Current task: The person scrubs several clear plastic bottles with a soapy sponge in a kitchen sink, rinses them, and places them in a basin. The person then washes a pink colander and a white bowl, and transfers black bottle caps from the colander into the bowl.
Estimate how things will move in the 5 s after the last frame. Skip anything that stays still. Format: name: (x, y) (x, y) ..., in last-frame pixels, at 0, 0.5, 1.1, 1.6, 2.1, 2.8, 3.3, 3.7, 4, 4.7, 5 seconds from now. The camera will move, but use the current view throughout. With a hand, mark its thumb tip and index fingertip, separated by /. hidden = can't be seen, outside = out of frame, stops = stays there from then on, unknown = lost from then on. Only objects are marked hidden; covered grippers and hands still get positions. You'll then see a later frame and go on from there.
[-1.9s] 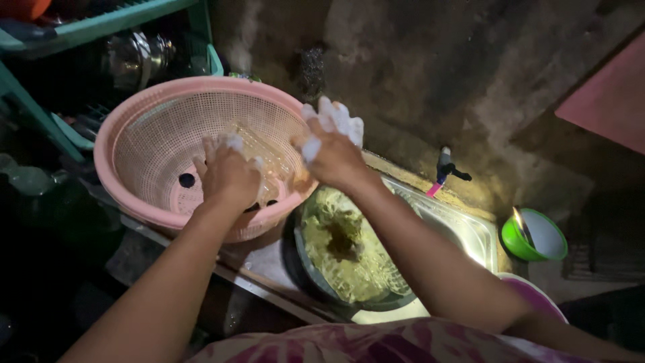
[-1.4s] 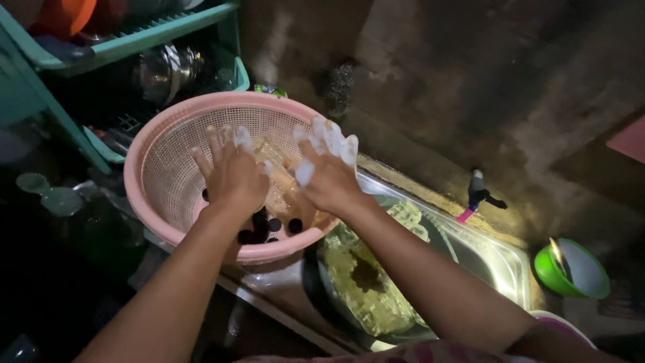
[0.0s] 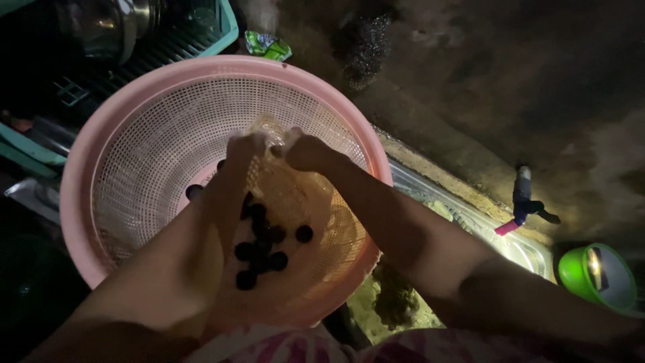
clear ribbed plastic bottle: (270, 149) (260, 135) (230, 178) outside outside outside outside outside outside outside outside
soapy green scrubbing sponge: (394, 296) (394, 296) (394, 296) (394, 296) (384, 303) (447, 255) (415, 264) (395, 271) (384, 313) (380, 264) (391, 228)
left hand: (258, 132)/(249, 133) (228, 118)/(252, 124) (187, 111)/(232, 110) (385, 362)/(370, 249) outside outside/(433, 354) outside/(429, 312) outside/(475, 357) outside/(436, 341) outside/(431, 324) outside
right hand: (272, 149)/(291, 142) (271, 168)/(280, 92) (244, 188)/(237, 79) (444, 307)/(492, 236) (383, 340)/(392, 297) outside outside/(485, 334) outside/(462, 362) outside outside/(445, 294) (420, 334)/(412, 262)

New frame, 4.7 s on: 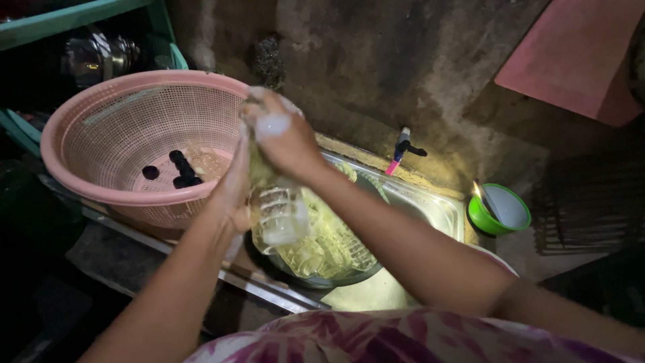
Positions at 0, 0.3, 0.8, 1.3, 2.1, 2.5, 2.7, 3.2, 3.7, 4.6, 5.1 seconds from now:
clear ribbed plastic bottle: (274, 192) (289, 202) (270, 205) (270, 202) (277, 207) (270, 204) (266, 196) (234, 184) (233, 185) (221, 149) (235, 166)
soapy green scrubbing sponge: (259, 141) (274, 136) (271, 134) (276, 132) (277, 143) (272, 133) (264, 137) (226, 144) (222, 146) (284, 197) (246, 144)
left hand: (244, 131)/(273, 146) (298, 178)/(292, 171) (274, 160)/(285, 150) (287, 165)/(286, 155) (300, 188)/(278, 164) (276, 166)/(279, 154) (250, 149)/(262, 154) (194, 130)/(227, 128) (190, 133)/(223, 134) (182, 105)/(185, 97) (230, 110)/(242, 111)
right hand: (250, 113)/(249, 100) (260, 141)/(258, 118) (257, 134)/(252, 119) (265, 129)/(265, 117) (267, 135)/(266, 120) (259, 125)/(260, 115) (244, 123)/(243, 120) (204, 128)/(203, 115) (203, 130)/(202, 118) (259, 138)/(229, 161) (236, 149)/(241, 119)

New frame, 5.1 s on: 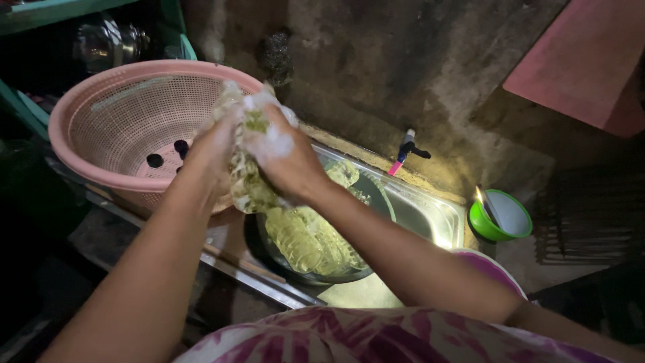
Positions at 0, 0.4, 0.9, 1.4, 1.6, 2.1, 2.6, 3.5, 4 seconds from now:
clear ribbed plastic bottle: (245, 156) (262, 161) (280, 178) (283, 173) (280, 181) (283, 185) (265, 153) (207, 123) (221, 118)
soapy green scrubbing sponge: (256, 136) (266, 136) (288, 114) (297, 99) (284, 96) (286, 105) (272, 121) (238, 126) (258, 119)
left hand: (243, 100)/(254, 102) (244, 112)/(258, 112) (288, 134)/(293, 135) (295, 141)/(292, 133) (297, 132)/(305, 133) (303, 140)/(303, 136) (224, 93)/(253, 100) (186, 77)/(204, 88) (251, 59)/(268, 72)
right hand: (247, 140)/(253, 110) (259, 105)/(256, 110) (266, 107)/(262, 105) (280, 93)/(276, 83) (268, 94)/(265, 81) (268, 103)/(268, 87) (251, 95)/(246, 93) (239, 163)/(232, 131) (255, 158)/(261, 128)

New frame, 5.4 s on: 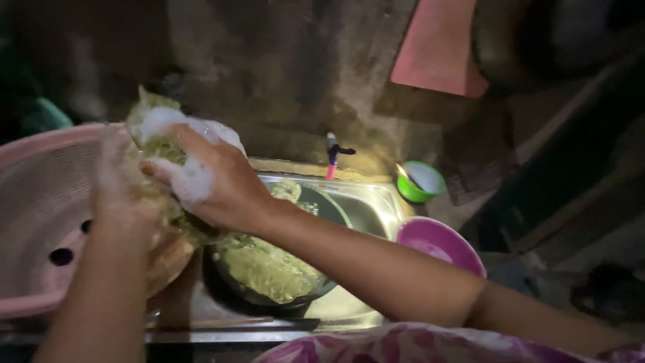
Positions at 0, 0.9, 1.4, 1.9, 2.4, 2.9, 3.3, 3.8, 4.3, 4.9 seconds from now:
clear ribbed plastic bottle: (161, 187) (176, 221) (212, 224) (243, 232) (255, 250) hidden hidden hidden hidden hidden
soapy green scrubbing sponge: (163, 146) (182, 159) (230, 205) (256, 210) (257, 229) (251, 231) (236, 204) (211, 185) (264, 241) (266, 260)
left hand: (93, 119)/(141, 123) (128, 165)/(145, 160) (164, 182)/(176, 186) (226, 236)/(233, 232) (239, 247)/(244, 249) (241, 242)/(244, 242) (214, 223)/(210, 213) (164, 201)/(151, 188) (143, 206)/(130, 194) (54, 197)/outside
right hand: (147, 169)/(158, 137) (151, 154)/(154, 147) (192, 216)/(201, 193) (234, 236)/(241, 190) (249, 254)/(245, 218) (250, 234)/(238, 219) (230, 206)/(220, 188) (194, 193)/(191, 169) (221, 226)/(221, 202) (61, 172)/(66, 122)

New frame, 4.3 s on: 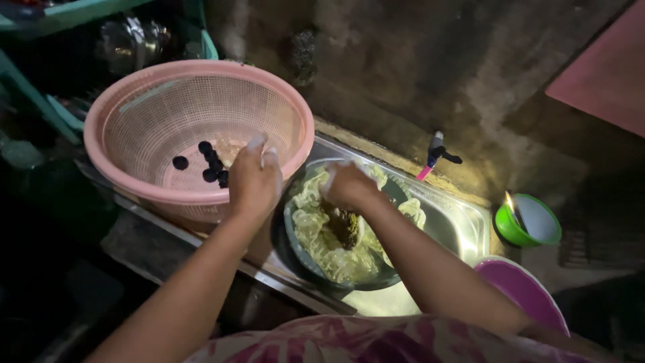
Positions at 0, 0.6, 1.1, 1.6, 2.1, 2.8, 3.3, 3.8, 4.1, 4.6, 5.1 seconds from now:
clear ribbed plastic bottle: (229, 153) (229, 153) (229, 153) (229, 153) (234, 147) (249, 101) (304, 165) (328, 188) (340, 196) (332, 196) (323, 193)
soapy green scrubbing sponge: (344, 220) (338, 238) (338, 238) (338, 238) (338, 238) (338, 238) (341, 233) (371, 171) (338, 149) (320, 134) (311, 126)
left hand: (271, 150)/(263, 136) (212, 117)/(181, 92) (201, 100)/(176, 82) (217, 123)/(221, 130) (229, 127)/(234, 135) (240, 63)/(249, 73) (312, 130)/(307, 129) (341, 144)/(316, 139) (342, 137)/(349, 146) (317, 131)/(335, 137) (311, 136)/(321, 150)
right hand: (321, 193)/(327, 170) (226, 99)/(243, 56) (211, 97)/(224, 66) (219, 114)/(223, 94) (231, 134)/(228, 123) (253, 83)/(253, 64) (320, 190)/(325, 170) (371, 150)/(376, 143) (339, 147)/(346, 130) (321, 139)/(327, 129) (318, 113)/(316, 118)

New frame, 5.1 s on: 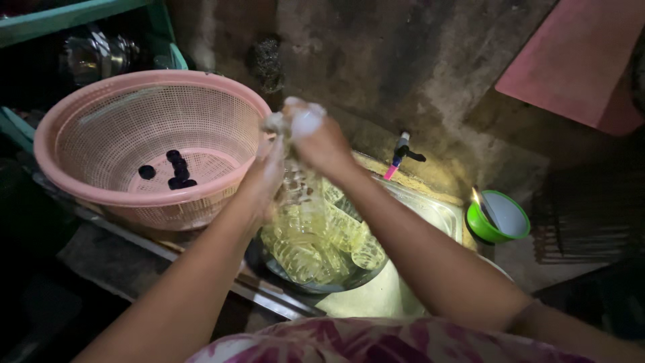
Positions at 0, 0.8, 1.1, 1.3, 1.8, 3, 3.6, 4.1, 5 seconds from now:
clear ribbed plastic bottle: (298, 192) (294, 204) (292, 197) (288, 203) (290, 203) (265, 196) (268, 195) (279, 207) (258, 167)
soapy green scrubbing sponge: (285, 129) (313, 151) (313, 143) (304, 143) (290, 130) (258, 166) (265, 145) (294, 149) (270, 131)
left hand: (283, 136)/(295, 150) (322, 183)/(301, 169) (299, 157)/(310, 157) (316, 177)/(294, 165) (311, 178)/(276, 149) (250, 124)/(260, 135) (242, 122)/(269, 135) (302, 182)/(272, 165) (240, 124)/(253, 132)
right hand: (288, 112)/(287, 118) (291, 139)/(288, 124) (293, 128)/(282, 116) (284, 137)/(284, 122) (282, 133)/(282, 118) (253, 172)/(249, 150) (253, 149)/(257, 125) (271, 139)/(273, 132) (255, 117)/(251, 120)

